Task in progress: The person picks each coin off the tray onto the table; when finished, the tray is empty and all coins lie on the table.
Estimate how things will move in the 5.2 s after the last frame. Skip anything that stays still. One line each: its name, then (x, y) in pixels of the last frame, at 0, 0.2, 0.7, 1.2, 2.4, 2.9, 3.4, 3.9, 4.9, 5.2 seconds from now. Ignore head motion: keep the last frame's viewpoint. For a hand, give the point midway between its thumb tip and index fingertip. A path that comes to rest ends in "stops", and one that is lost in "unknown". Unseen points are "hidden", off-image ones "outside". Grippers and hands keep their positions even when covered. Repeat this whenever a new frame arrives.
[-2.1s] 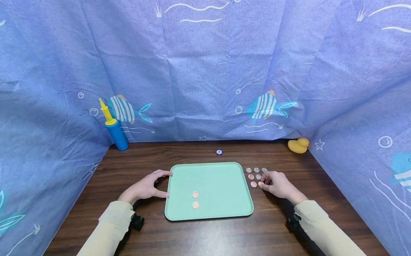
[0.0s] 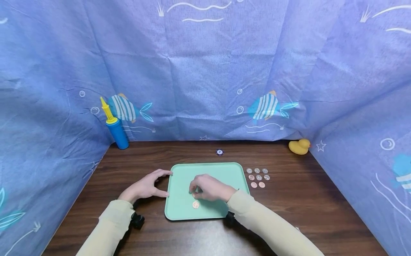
copper coin: (195, 194) (195, 194) (195, 194) (196, 194) (231, 183) (246, 184) (258, 185) (264, 186) (271, 184) (271, 184)
right hand: (191, 196) (192, 196) (193, 196) (195, 197) (230, 185) (245, 186) (256, 187) (265, 187) (271, 186) (271, 187)

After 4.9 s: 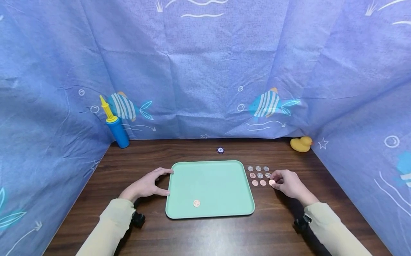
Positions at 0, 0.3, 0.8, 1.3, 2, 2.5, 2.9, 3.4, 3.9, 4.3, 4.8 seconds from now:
right hand: (273, 185) (273, 185) (272, 185) (272, 185) (266, 177) (228, 179) (205, 189) (192, 204) stops

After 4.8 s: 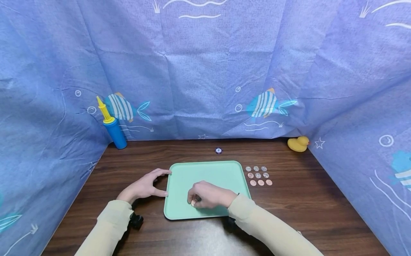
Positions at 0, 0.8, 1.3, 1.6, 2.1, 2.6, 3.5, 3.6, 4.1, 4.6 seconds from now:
copper coin: (193, 203) (200, 199) (212, 190) (225, 186) (243, 180) (255, 184) (258, 192) stops
right hand: (190, 206) (198, 203) (210, 193) (223, 189) (241, 183) (256, 188) (257, 195) stops

